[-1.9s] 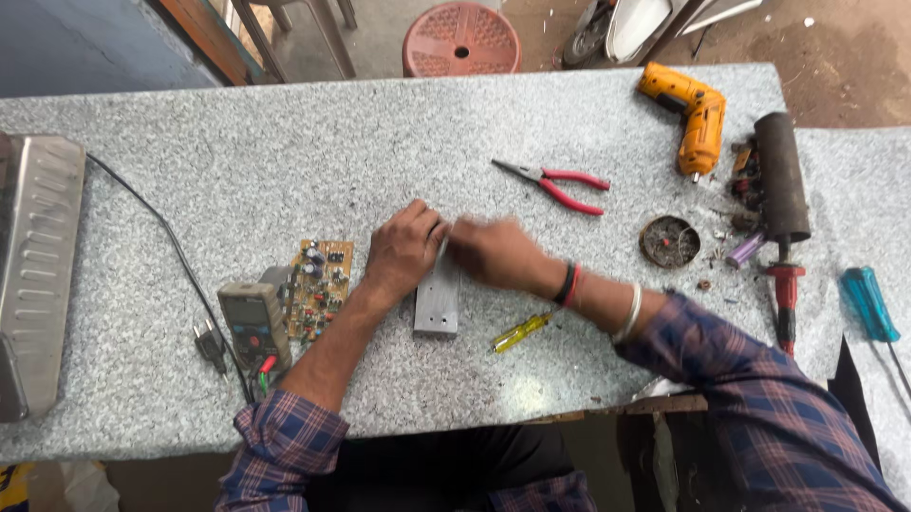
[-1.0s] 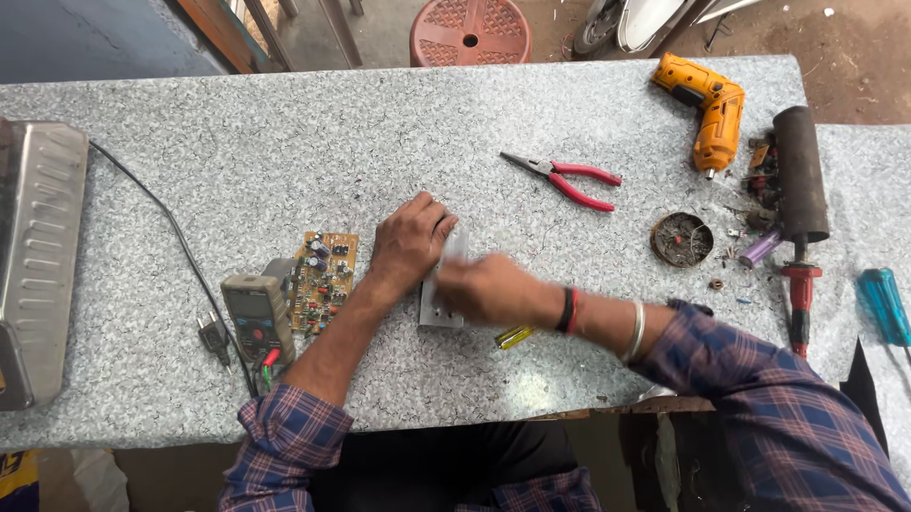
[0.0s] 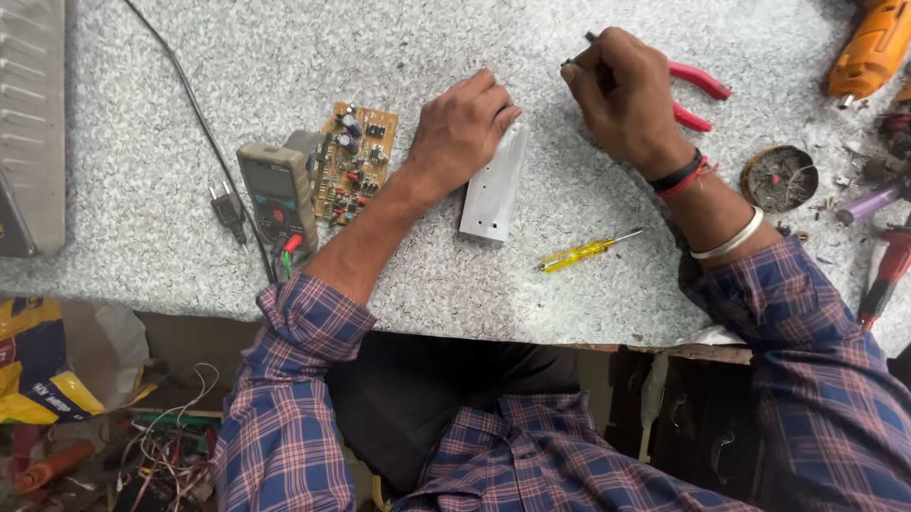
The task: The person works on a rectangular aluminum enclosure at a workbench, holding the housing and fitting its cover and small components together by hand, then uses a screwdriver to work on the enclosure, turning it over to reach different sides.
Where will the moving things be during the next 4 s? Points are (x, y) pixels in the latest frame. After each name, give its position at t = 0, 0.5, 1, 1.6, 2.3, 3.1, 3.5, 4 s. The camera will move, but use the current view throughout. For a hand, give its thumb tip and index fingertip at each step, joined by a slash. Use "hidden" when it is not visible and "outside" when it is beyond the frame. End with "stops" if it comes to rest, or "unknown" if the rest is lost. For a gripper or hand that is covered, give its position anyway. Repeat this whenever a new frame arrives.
rectangular aluminum enclosure: (494, 182) (497, 175) (492, 172) (522, 138) (507, 144) (511, 159) (507, 148) (510, 137)
small dark metal piece: (568, 63) (525, 135) (538, 112) (556, 83) hidden hidden hidden hidden
left hand: (524, 109)/(506, 109) (506, 84)/(497, 74) (522, 183)/(494, 96) (493, 77)/(478, 80) (498, 118)/(462, 98) (506, 196)/(538, 89) (501, 156)/(492, 117) (480, 109)/(467, 92)
right hand: (558, 64)/(583, 75) (522, 140)/(543, 141) (542, 75)/(565, 83) (543, 79)/(563, 83) (519, 110)/(527, 118) (510, 125)/(510, 126) (529, 98)/(529, 102) (557, 70)/(559, 67)

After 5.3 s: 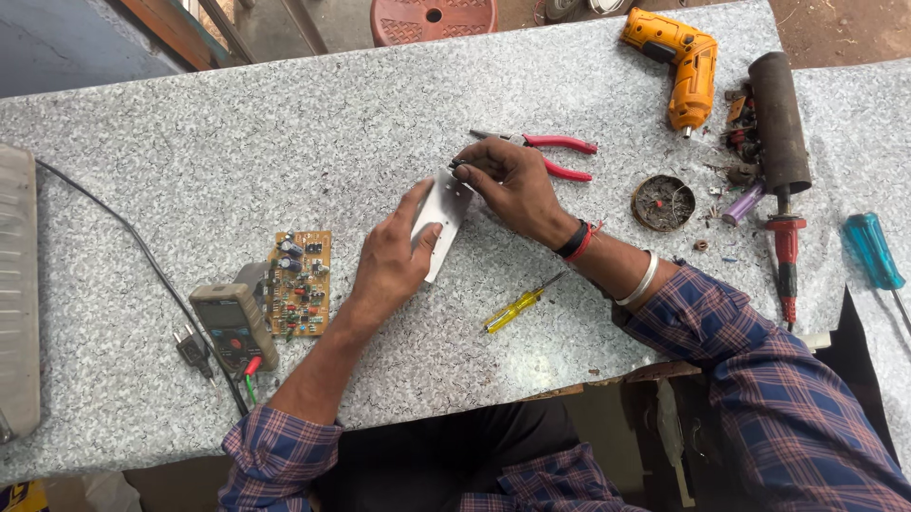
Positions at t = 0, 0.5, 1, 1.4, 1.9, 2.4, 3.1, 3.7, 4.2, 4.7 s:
rectangular aluminum enclosure: (441, 223) (432, 235) (438, 240) (441, 245) (437, 267) (429, 246) (446, 272) (448, 269) (450, 267) (445, 277)
small dark metal piece: (454, 165) (444, 188) (448, 191) (453, 194) hidden hidden hidden hidden hidden hidden
left hand: (439, 228)/(429, 177) (435, 223)/(417, 202) (438, 229)/(416, 227) (446, 232)/(425, 175) (417, 226)/(414, 211) (412, 228)/(412, 211) (431, 227)/(429, 210) (432, 225)/(430, 208) (435, 222)/(431, 206) (423, 229)/(425, 210)
right hand: (461, 173)/(458, 163) (451, 195)/(450, 184) (458, 195)/(455, 186) (462, 199)/(458, 190) (442, 229)/(436, 217) (433, 308)/(430, 292) (450, 274)/(454, 264) (447, 264)/(451, 253) (448, 249)/(453, 239) (439, 268)/(435, 252)

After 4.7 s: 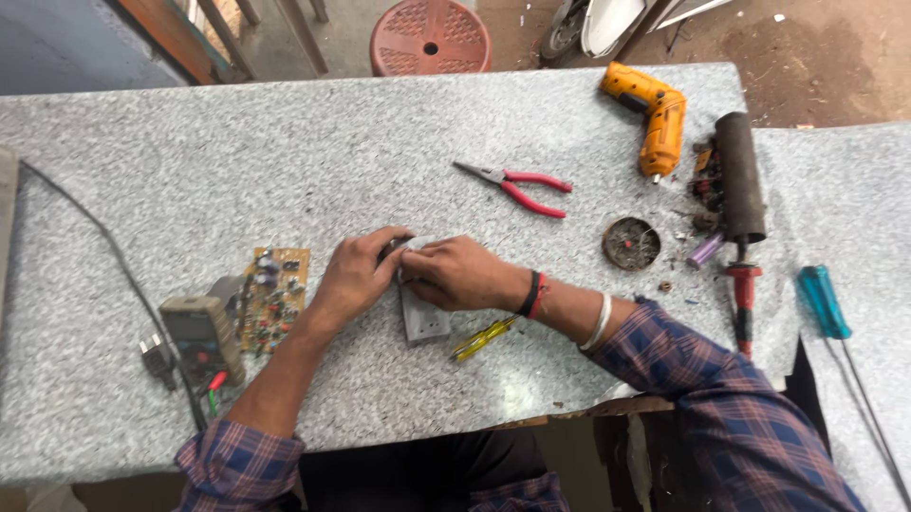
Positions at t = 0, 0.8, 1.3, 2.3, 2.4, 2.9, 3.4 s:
right hand: (416, 291)/(414, 276) (417, 287)/(404, 265) (424, 261)/(428, 250) (433, 268)/(433, 255) (429, 280)/(429, 266) (428, 315)/(428, 301) (433, 275)/(431, 262)

